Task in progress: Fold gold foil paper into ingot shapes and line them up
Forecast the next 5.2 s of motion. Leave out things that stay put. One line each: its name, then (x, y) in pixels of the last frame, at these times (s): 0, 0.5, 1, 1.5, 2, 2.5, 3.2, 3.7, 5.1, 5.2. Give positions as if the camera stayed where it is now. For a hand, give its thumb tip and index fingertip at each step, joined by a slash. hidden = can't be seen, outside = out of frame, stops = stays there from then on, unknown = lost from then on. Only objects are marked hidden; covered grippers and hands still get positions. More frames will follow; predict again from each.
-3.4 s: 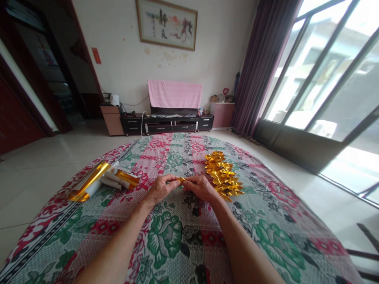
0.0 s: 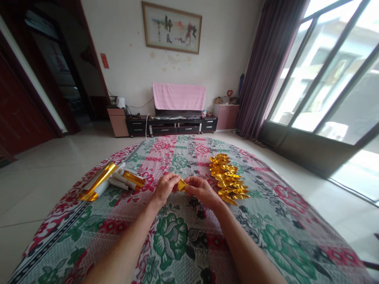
left hand: (181, 177)/(180, 182) (186, 186)/(185, 183) (186, 185)/(183, 179) (184, 182)/(183, 182) (181, 182)/(180, 172) (178, 182)/(179, 176) (181, 181)/(183, 180) (183, 181)/(186, 176) (179, 179)/(184, 176) (179, 179)/(184, 176)
right hand: (185, 188)/(184, 183) (185, 187)/(185, 184) (189, 183)/(186, 186) (186, 182)/(184, 184) (185, 183)/(183, 185) (185, 187)/(179, 180) (189, 182)/(183, 177) stops

